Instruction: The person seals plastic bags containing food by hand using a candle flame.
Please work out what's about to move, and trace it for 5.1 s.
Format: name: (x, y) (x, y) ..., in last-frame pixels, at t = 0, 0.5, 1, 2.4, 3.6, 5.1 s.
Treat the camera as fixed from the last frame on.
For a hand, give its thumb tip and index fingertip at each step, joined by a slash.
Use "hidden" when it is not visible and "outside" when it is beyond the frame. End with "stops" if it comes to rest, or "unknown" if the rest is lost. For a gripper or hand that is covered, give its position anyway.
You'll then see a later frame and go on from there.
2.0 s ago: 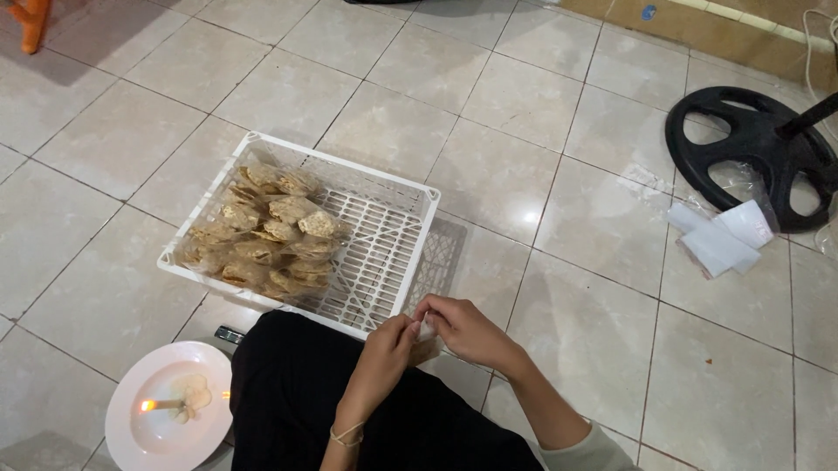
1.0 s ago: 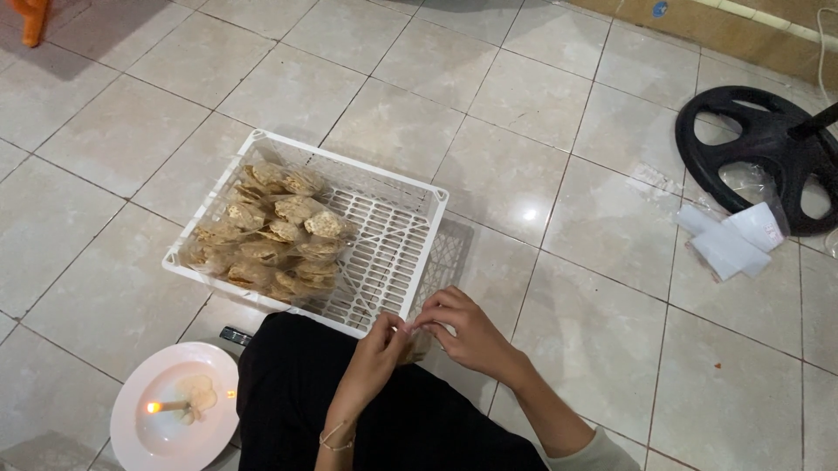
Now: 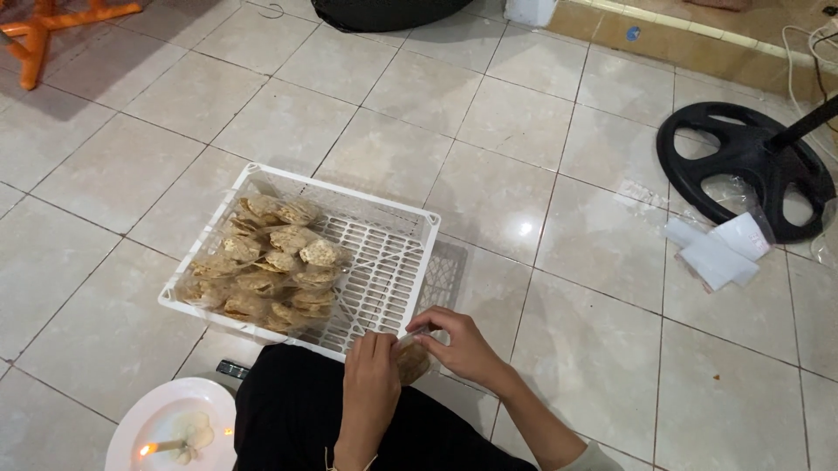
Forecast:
small clear plastic bag of chips: (412, 360) (411, 361) (417, 363) (432, 368) (407, 371) (275, 416)
left hand: (394, 346)/(397, 347) (399, 349)/(394, 336) (407, 350)/(395, 325) (406, 356)/(402, 331) (386, 362)/(388, 355) (242, 420)/(238, 411)
right hand: (415, 337)/(408, 330) (416, 331)/(407, 319) (420, 338)/(413, 309) (452, 330)/(437, 330) (429, 341)/(418, 314) (295, 382)/(286, 374)

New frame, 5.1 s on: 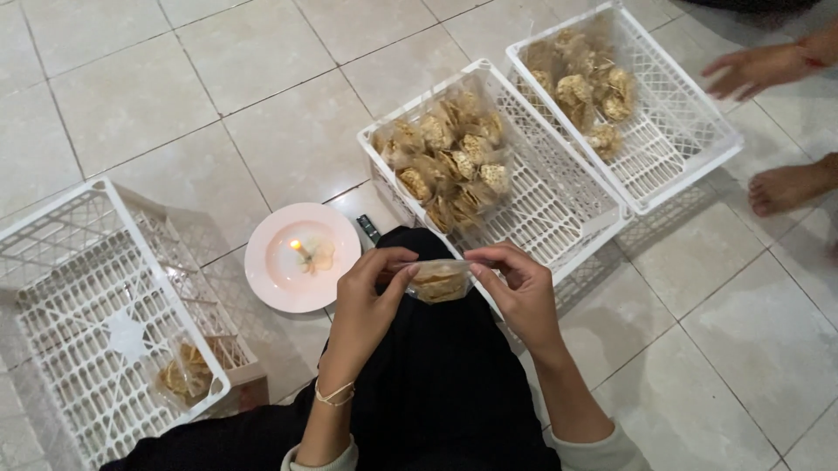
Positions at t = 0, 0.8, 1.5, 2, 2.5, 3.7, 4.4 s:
small clear plastic bag of chips: (440, 281) (453, 277) (524, 262) (554, 259) (539, 269) stops
left hand: (418, 267)/(417, 257) (449, 261)/(448, 260) (532, 241)/(526, 245) (544, 251)/(541, 249) (524, 262)/(523, 266) (545, 267)/(537, 266) (530, 263)/(534, 261)
right hand: (469, 266)/(465, 255) (474, 255)/(466, 247) (548, 249)/(540, 234) (579, 248)/(571, 239) (561, 254)/(552, 246) (556, 261)/(551, 257) (555, 256)/(550, 244)

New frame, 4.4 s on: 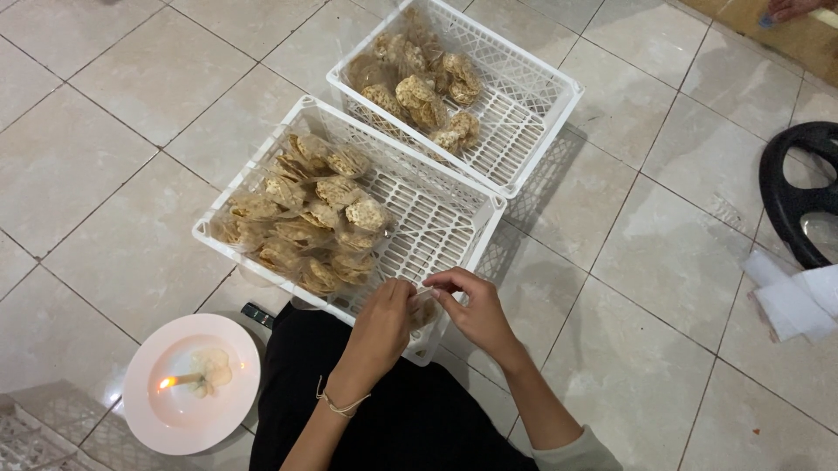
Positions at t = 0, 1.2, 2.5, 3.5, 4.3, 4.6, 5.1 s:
small clear plastic bag of chips: (422, 311) (409, 314) (374, 329) (321, 370) (292, 358) (290, 362) (282, 374)
left hand: (412, 304)/(415, 300) (400, 306)/(395, 301) (327, 311)/(326, 316) (252, 350)/(263, 362) (248, 345)/(238, 325) (262, 355)/(249, 338) (254, 367)/(257, 357)
right hand: (431, 290)/(421, 279) (418, 292)/(412, 292) (410, 295)/(395, 291) (334, 318)/(327, 325) (316, 311)/(316, 292) (308, 323)/(301, 305) (307, 333)/(301, 327)

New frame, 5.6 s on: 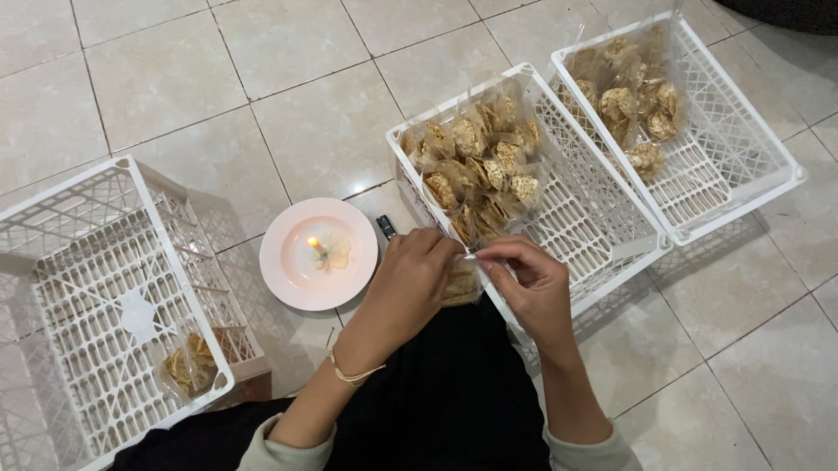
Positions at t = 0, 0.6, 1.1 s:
left hand: (449, 262)/(462, 255) (458, 252)/(454, 255) (466, 251)/(466, 261)

